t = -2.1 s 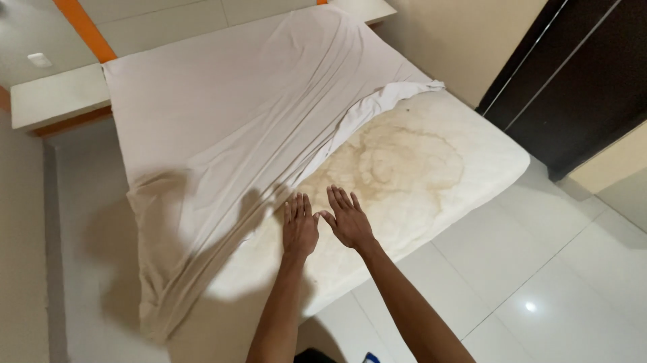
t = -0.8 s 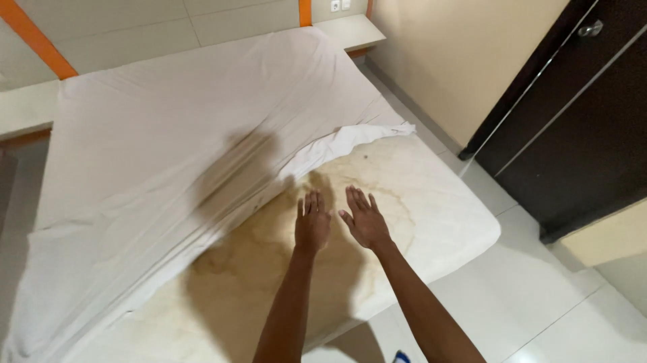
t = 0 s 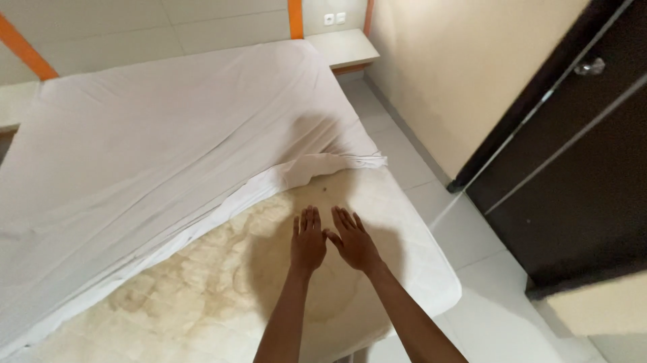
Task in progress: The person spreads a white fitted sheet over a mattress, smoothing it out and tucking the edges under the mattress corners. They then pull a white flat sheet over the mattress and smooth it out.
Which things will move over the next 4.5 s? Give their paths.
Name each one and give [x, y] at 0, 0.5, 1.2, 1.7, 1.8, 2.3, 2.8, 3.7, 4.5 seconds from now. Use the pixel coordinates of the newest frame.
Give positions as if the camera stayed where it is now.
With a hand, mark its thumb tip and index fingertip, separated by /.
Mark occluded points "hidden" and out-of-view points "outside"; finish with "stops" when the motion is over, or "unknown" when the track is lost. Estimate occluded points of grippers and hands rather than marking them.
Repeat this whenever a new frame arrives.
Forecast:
white fitted sheet: [182, 151] [182, 151] [182, 151] [243, 167] [244, 171] [234, 157] [252, 162] [282, 201] [267, 169]
left hand: [326, 229]/[315, 207] [332, 199]/[321, 183] [321, 183]/[303, 165] [307, 186]/[301, 171] [307, 188]/[302, 172] [329, 205]/[323, 190] [358, 237]/[349, 220] [421, 266]/[402, 250] [445, 249]/[420, 236]
right hand: [328, 233]/[335, 208] [334, 200]/[337, 182] [321, 180]/[324, 158] [324, 182]/[324, 159] [326, 182]/[324, 162] [341, 191]/[339, 171] [374, 220]/[366, 200] [430, 243]/[414, 229] [442, 249]/[431, 227]

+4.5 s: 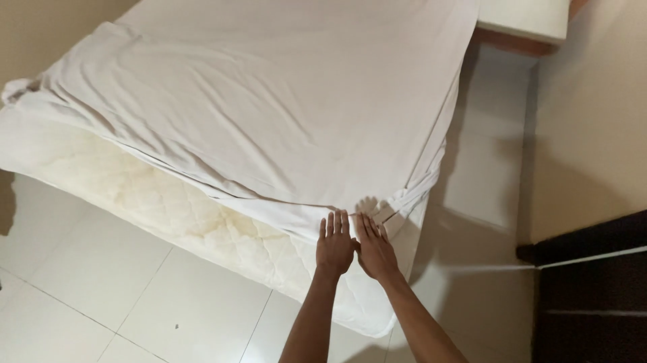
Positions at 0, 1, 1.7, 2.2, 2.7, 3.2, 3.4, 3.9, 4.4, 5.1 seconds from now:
white fitted sheet: [268, 91] [268, 91] [268, 91] [268, 91] [268, 91] [311, 127] [312, 132] [332, 137] [343, 154] [306, 96]
left hand: [360, 243]/[346, 215] [334, 247]/[316, 220] [392, 247]/[371, 226] [384, 239]/[366, 222] [375, 233]/[355, 210] [366, 228]/[359, 205] [369, 237]/[367, 213] [386, 268]/[383, 245] [424, 311]/[414, 287] [423, 327]/[416, 302]
right hand: [355, 240]/[361, 214] [350, 241]/[360, 209] [428, 245]/[433, 213] [397, 230]/[400, 202] [379, 230]/[380, 195] [379, 229]/[374, 198] [386, 222]/[373, 197] [414, 253]/[392, 233] [446, 291]/[424, 270] [436, 323]/[429, 292]

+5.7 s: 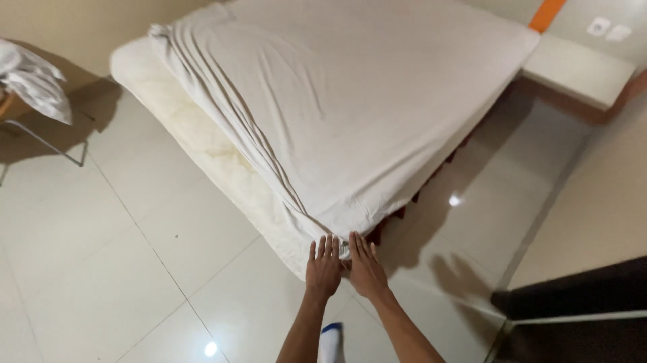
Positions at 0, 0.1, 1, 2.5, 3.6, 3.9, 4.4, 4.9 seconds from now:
left hand: [338, 260]/[334, 235] [334, 259]/[328, 231] [244, 200]/[237, 175] [180, 120]/[172, 104] [144, 66]/[141, 54] [135, 56]/[133, 45] [124, 32]/[125, 20] [121, 24]/[123, 12]
right hand: [344, 260]/[352, 229] [339, 259]/[348, 228] [250, 194]/[264, 167] [182, 120]/[194, 101] [145, 57]/[158, 45] [134, 47]/[148, 36] [126, 28]/[141, 19] [122, 19]/[138, 11]

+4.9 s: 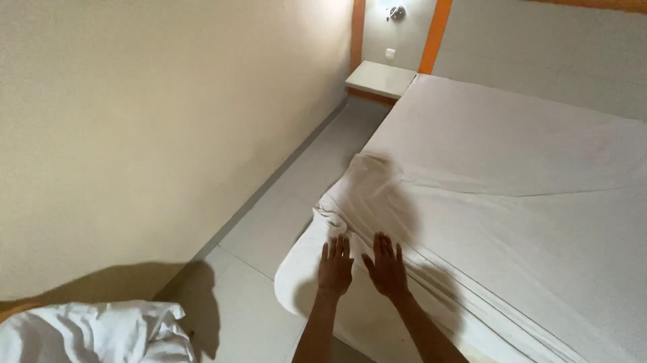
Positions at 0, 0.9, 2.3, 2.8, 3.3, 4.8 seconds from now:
white fitted sheet: [505, 207] [505, 207] [403, 227] [400, 237] [397, 239] [415, 230]
left hand: [353, 257]/[347, 236] [308, 254]/[311, 238] [333, 221]/[341, 209] [330, 219]/[344, 208] [339, 213]/[348, 202] [339, 236]/[347, 223]
right hand: [363, 253]/[379, 231] [327, 251]/[347, 238] [349, 235]/[360, 223] [353, 231]/[364, 220] [348, 232]/[358, 220] [348, 250]/[355, 232]

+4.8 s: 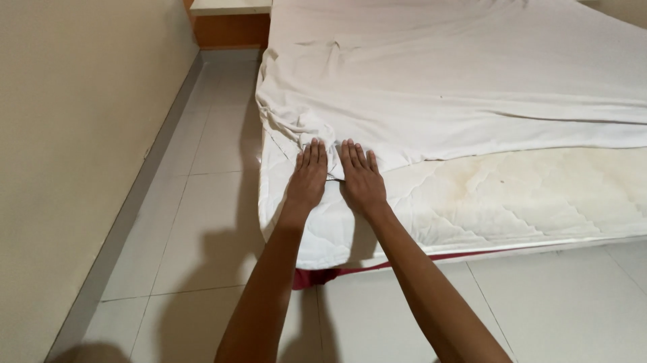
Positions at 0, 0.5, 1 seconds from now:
white fitted sheet: [445, 76] [435, 95] [419, 120]
left hand: [317, 171]/[321, 143] [292, 205]/[294, 178] [265, 246]/[269, 217]
right hand: [348, 178]/[347, 143] [331, 215]/[323, 181] [306, 249]/[302, 210]

